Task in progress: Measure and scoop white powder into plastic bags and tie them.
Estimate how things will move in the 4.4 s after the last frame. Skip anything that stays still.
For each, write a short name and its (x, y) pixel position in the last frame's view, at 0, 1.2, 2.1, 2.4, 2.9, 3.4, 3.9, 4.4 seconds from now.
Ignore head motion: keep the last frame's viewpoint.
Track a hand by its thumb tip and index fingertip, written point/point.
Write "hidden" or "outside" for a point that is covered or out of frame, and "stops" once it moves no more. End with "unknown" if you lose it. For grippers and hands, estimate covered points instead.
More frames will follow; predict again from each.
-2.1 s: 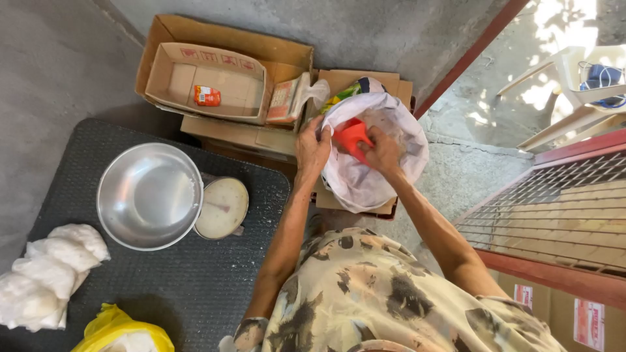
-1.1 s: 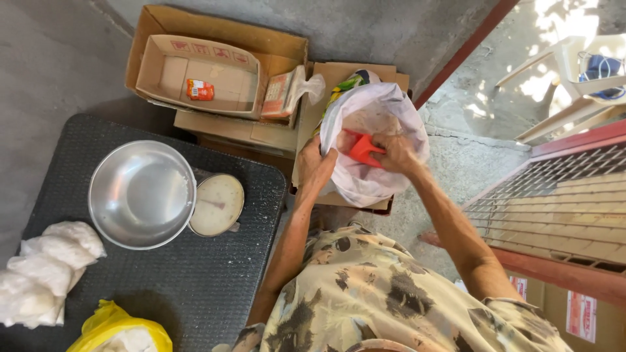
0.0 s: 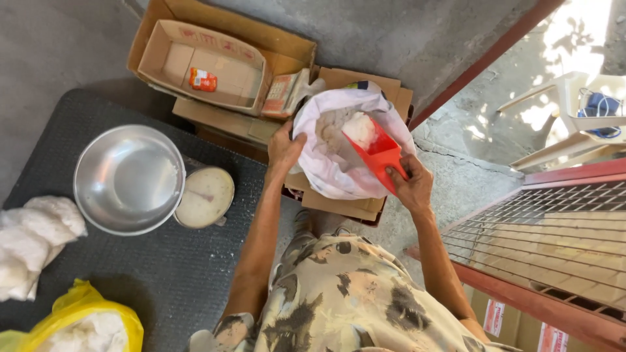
red plastic scoop: (379, 152) (393, 141) (281, 135) (168, 135) (122, 165) (89, 153) (96, 147) (185, 123)
small clear plastic bag: hidden (334, 78) (250, 115) (128, 136) (123, 162) (125, 161) (127, 157) (109, 158)
left hand: (305, 135)/(297, 121) (332, 66)/(326, 63) (237, 96)/(243, 91) (100, 129)/(95, 113) (98, 162)/(103, 153) (97, 156)/(103, 145) (96, 156)/(103, 146) (96, 162)/(63, 142)
right hand: (390, 168)/(400, 168) (414, 153)/(423, 148) (297, 139)/(303, 132) (189, 132)/(192, 121) (137, 159)/(122, 145) (98, 153)/(90, 142) (111, 144)/(92, 132) (214, 125)/(223, 117)

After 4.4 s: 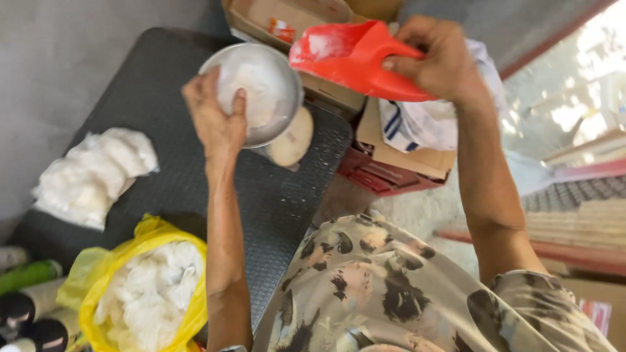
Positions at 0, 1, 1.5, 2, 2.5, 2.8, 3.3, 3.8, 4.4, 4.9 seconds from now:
red plastic scoop: (354, 59) (488, 129) (468, 131) (457, 130) (443, 112) (443, 109) (468, 123) (461, 127) (459, 110) (331, 101)
small clear plastic bag: (248, 91) (269, 110) (269, 110) (269, 110) (269, 110) (269, 110) (269, 110) (269, 110) (269, 110) (243, 112)
left hand: (241, 93)/(215, 67) (427, 162)/(398, 147) (397, 151)/(390, 141) (403, 146)/(408, 133) (393, 158)/(384, 152) (399, 154)/(386, 148) (384, 140)/(379, 132) (434, 148)/(435, 125) (375, 151)/(375, 134) (235, 127)/(198, 120)
right hand: (388, 63)/(401, 55) (503, 131)/(494, 125) (476, 139)/(474, 126) (460, 140)/(468, 129) (446, 120)/(454, 109) (451, 114)/(458, 108) (476, 137)/(486, 129) (474, 136)/(483, 133) (479, 120)/(489, 116) (356, 102)/(365, 89)

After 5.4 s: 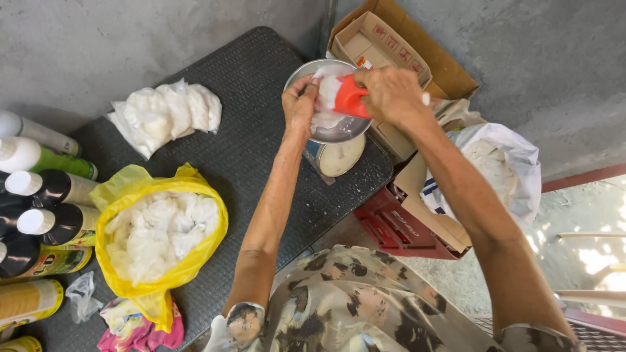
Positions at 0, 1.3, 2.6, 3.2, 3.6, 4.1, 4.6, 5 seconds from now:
red plastic scoop: (350, 96) (353, 82) (512, 195) (495, 178) (494, 169) (518, 194) (497, 204) (539, 193)
small clear plastic bag: (328, 101) (328, 92) (344, 105) stops
left hand: (316, 81)/(319, 77) (312, 75)/(315, 66) (481, 194)/(479, 171) (479, 194)/(481, 173) (480, 193)/(483, 173) (472, 188)/(472, 170) (458, 174)/(447, 163) (461, 182)/(449, 174)
right hand: (360, 99)/(359, 83) (378, 75)/(360, 64) (521, 206)/(528, 198) (501, 183)/(509, 174) (497, 179)/(507, 175) (527, 215)/(540, 211) (508, 224)/(519, 221) (551, 215)/(565, 217)

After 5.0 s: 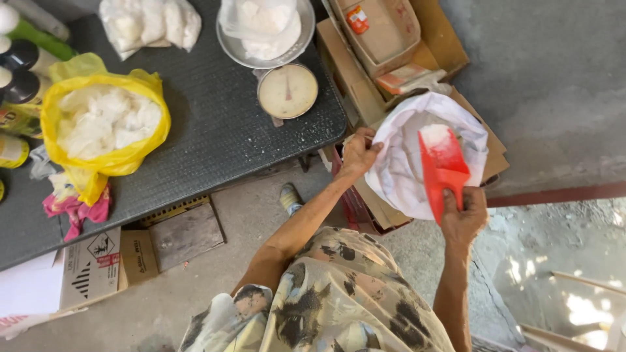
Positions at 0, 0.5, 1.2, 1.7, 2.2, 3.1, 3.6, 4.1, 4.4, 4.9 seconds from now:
red plastic scoop: (443, 166) (424, 133) (282, 7) outside outside (395, 98) (405, 150) (395, 158) stops
small clear plastic bag: (262, 22) (262, 22) (251, 13) (262, 12) (265, 15) (238, 24) stops
left hand: (379, 143)/(370, 133) (353, 148)/(352, 129) outside outside outside (266, 16)/(266, 3) (413, 163)/(419, 157) (401, 140)/(408, 144) (405, 163)/(407, 148) (266, 96)/(247, 72)
right hand: (448, 191)/(459, 195) (437, 153)/(447, 149) (288, 10)/outside outside outside (410, 112)/(425, 110) (421, 166)/(424, 158) (410, 158)/(409, 139) (415, 159)/(417, 145) (346, 71)/(351, 45)

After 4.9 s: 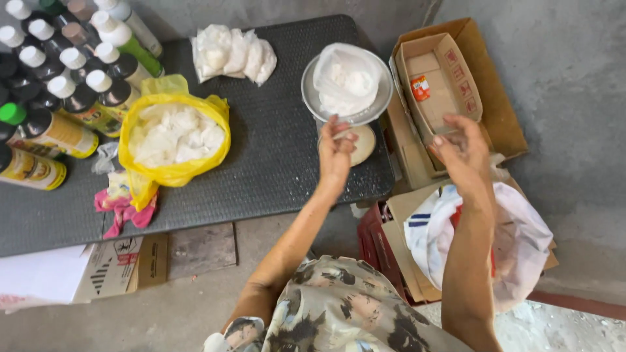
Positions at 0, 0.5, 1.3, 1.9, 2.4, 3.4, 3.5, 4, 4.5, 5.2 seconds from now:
small clear plastic bag: (346, 80) (350, 74) (331, 44) (244, 148) (244, 146) (234, 133) (234, 133) (216, 127) (218, 133) (223, 146)
left hand: (350, 140)/(337, 114) (343, 76)/(323, 65) (292, 28)/(299, 25) (213, 126)/(217, 123) (226, 123)/(229, 125) (223, 124)/(218, 116) (220, 123)/(221, 119) (179, 102)/(178, 95) (182, 112)/(181, 100) (207, 128)/(211, 114)
right hand: (438, 140)/(448, 118) (361, 70)/(377, 46) (366, 24)/(365, 17) (266, 142)/(266, 137) (263, 137)/(265, 134) (255, 110)/(257, 107) (252, 110)/(254, 108) (241, 133)/(255, 103) (233, 134)/(243, 108) (238, 127)/(238, 126)

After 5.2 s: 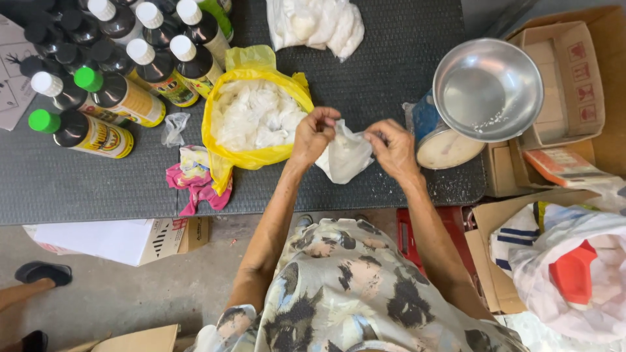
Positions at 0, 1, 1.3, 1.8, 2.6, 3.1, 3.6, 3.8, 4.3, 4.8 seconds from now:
small clear plastic bag: (345, 154) (355, 147) (361, 158) (359, 162) (334, 169) (350, 169) (340, 165) (344, 159) (364, 184) (340, 159)
left hand: (330, 133)/(337, 118) (331, 121)/(335, 104) (375, 147)/(383, 131) (337, 183)/(333, 139) (355, 167)/(356, 151) (343, 176)/(342, 165) (335, 159)/(339, 153) (341, 151)/(347, 147) (358, 160)/(359, 153) (332, 152)/(332, 148)
right hand: (368, 136)/(368, 135) (339, 185)/(351, 148) (330, 160)/(339, 136) (333, 157)/(332, 156) (327, 168)/(325, 158) (389, 159)/(382, 161) (356, 194)/(356, 192) (339, 193)/(339, 196) (355, 157)/(350, 160) (362, 144)/(359, 140)

